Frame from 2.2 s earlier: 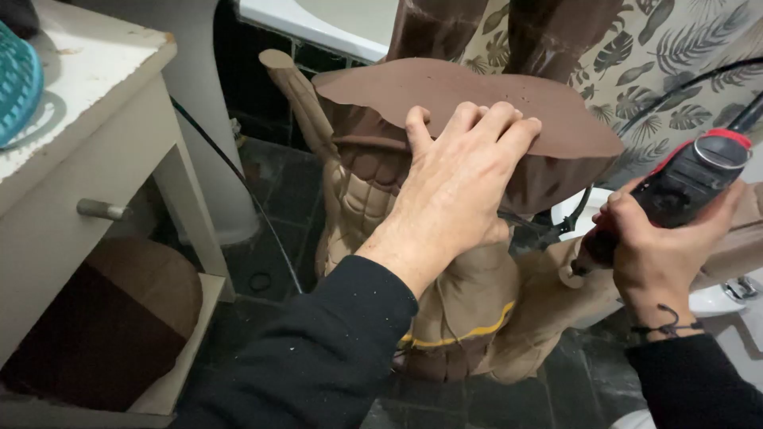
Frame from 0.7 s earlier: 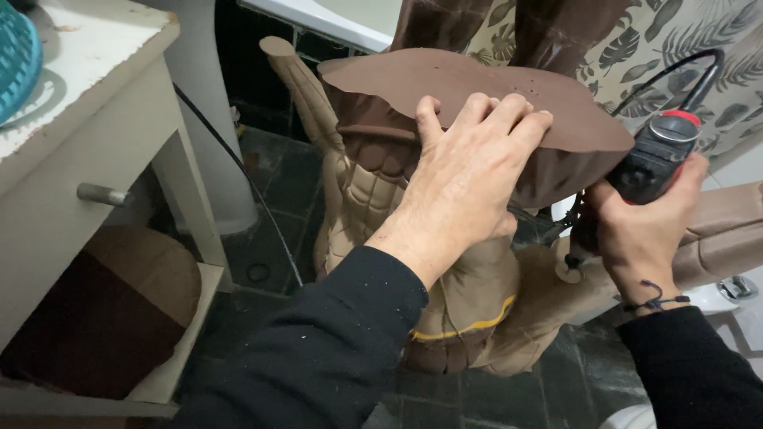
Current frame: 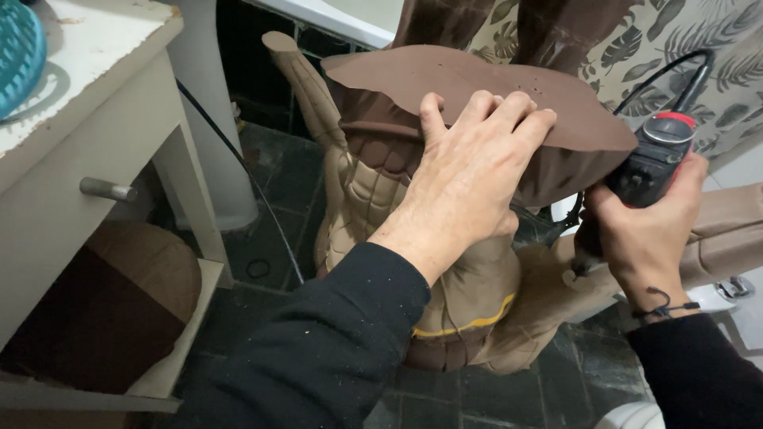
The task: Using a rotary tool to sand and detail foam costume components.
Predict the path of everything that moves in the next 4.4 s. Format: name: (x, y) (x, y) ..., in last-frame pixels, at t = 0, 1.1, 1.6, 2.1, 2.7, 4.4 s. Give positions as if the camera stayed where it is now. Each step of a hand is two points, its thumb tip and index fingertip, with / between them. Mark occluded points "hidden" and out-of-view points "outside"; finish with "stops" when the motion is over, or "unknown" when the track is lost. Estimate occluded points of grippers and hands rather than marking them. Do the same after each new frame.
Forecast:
red and black rotary tool: (644, 179) (650, 171) (671, 199) (697, 207) (710, 254) hidden
tan and brown foam costume torso: (449, 222) (448, 224) (447, 225) (448, 225) (452, 225) (489, 228)
left hand: (500, 221)/(546, 114) (501, 222)/(546, 117) (501, 222)/(546, 118) (496, 216)/(542, 115) (499, 215)/(546, 114) (507, 220)/(573, 101)
right hand: (596, 178)/(655, 156) (611, 184)/(665, 159) (620, 204)/(684, 171) (643, 203)/(683, 187) (691, 237)/(685, 233) unknown

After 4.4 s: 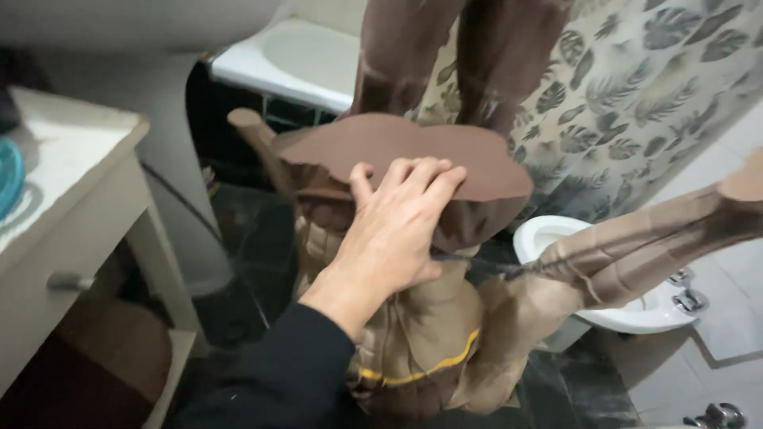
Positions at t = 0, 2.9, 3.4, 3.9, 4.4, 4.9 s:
red and black rotary tool: hidden hidden outside (653, 419) (642, 424) (641, 423)
tan and brown foam costume torso: (411, 280) (424, 237) (430, 229) (438, 247) (461, 318) (467, 330)
left hand: (430, 269)/(458, 171) (405, 234)/(384, 171) (401, 220)/(379, 170) (412, 224)/(381, 177) (454, 265)/(416, 207) (476, 273)/(430, 214)

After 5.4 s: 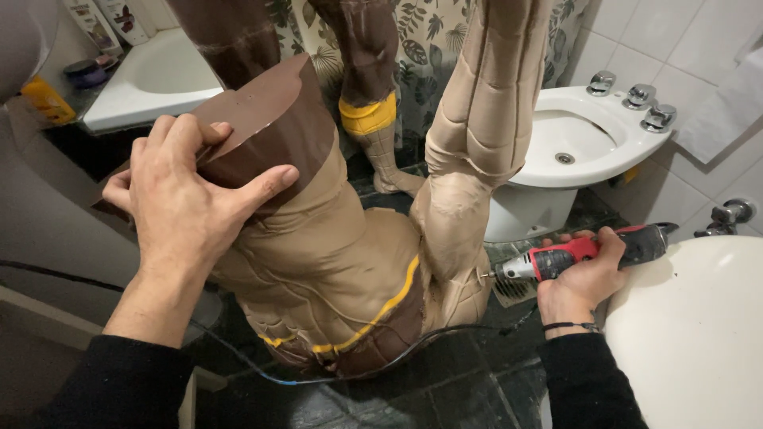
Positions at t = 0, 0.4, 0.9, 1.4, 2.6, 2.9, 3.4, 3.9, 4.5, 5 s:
right hand: (608, 230)/(599, 236) (610, 229)/(610, 234) (602, 230)/(605, 234) (596, 232)/(597, 235) (597, 240)/(605, 240) (596, 233)/(601, 235) (591, 240)/(591, 239) (594, 239)/(591, 241) (608, 231)/(594, 237) (610, 232)/(594, 240)

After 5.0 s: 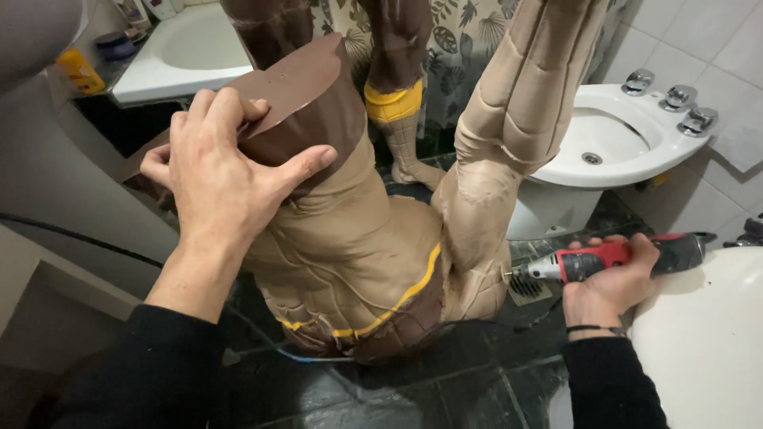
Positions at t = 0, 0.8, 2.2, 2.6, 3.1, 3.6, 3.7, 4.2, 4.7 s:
red and black rotary tool: (610, 259) (603, 251) (611, 241) (612, 238) (606, 246) (595, 257) (591, 260) (579, 262) (490, 364)
tan and brown foam costume torso: (341, 223) (341, 223) (343, 218) (343, 220) (342, 219) (340, 222) (338, 222) (337, 220) (326, 222)
right hand: (642, 238)/(623, 245) (637, 229)/(624, 235) (645, 217)/(632, 227) (645, 212)/(628, 224) (640, 223)/(627, 230) (627, 232)/(611, 237) (622, 234)/(607, 240) (597, 243)/(583, 246) (449, 412)/(451, 392)

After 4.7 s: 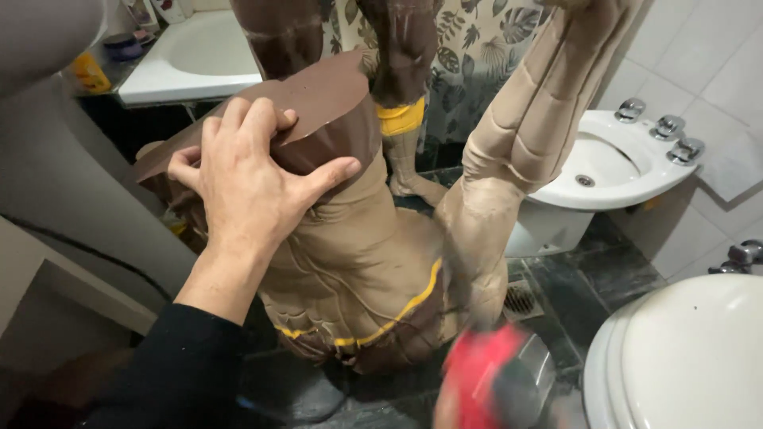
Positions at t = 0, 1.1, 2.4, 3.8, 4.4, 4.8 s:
red and black rotary tool: (498, 375) (393, 296) (397, 296) (402, 296) (449, 302) (612, 389)
tan and brown foam costume torso: (348, 232) (350, 218) (353, 217) (347, 227) (327, 237) (333, 239)
left hand: (353, 168)/(287, 130) (341, 180)/(280, 133) (336, 181)/(276, 134) (343, 178)/(279, 138) (355, 173)/(284, 141) (356, 162)/(286, 130)
right hand: (458, 422)/(460, 403) (392, 325)/(398, 267) (400, 327)/(403, 266) (404, 329)/(404, 267) (438, 339)/(447, 269) (569, 399)/(582, 380)

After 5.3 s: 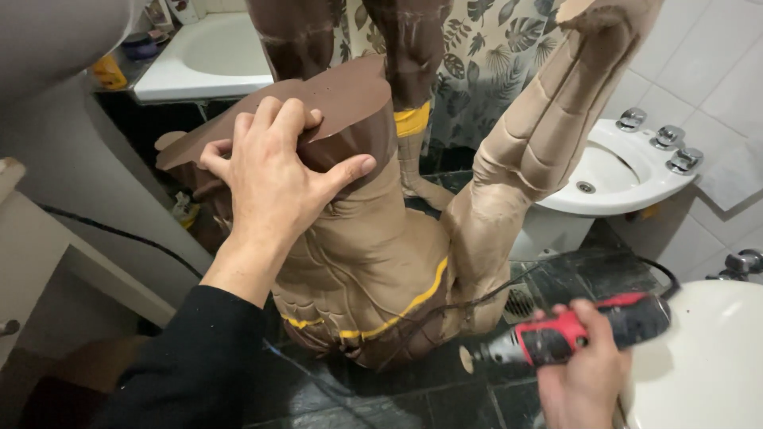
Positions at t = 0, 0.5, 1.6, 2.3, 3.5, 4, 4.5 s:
red and black rotary tool: (575, 334) (701, 408) (535, 284) (529, 292) (526, 296) (531, 282) (530, 285)
left hand: (369, 164)/(311, 131) (373, 161)/(314, 130) (373, 168)/(315, 138) (380, 170)/(322, 132) (383, 171)/(323, 129) (375, 169)/(321, 129) (376, 165)/(321, 137)
right hand: (589, 309)/(599, 304) (657, 324)/(637, 316) (546, 262)/(553, 268) (544, 269)/(549, 273) (538, 275)/(540, 276) (543, 260)/(548, 265) (540, 263)/(545, 266)

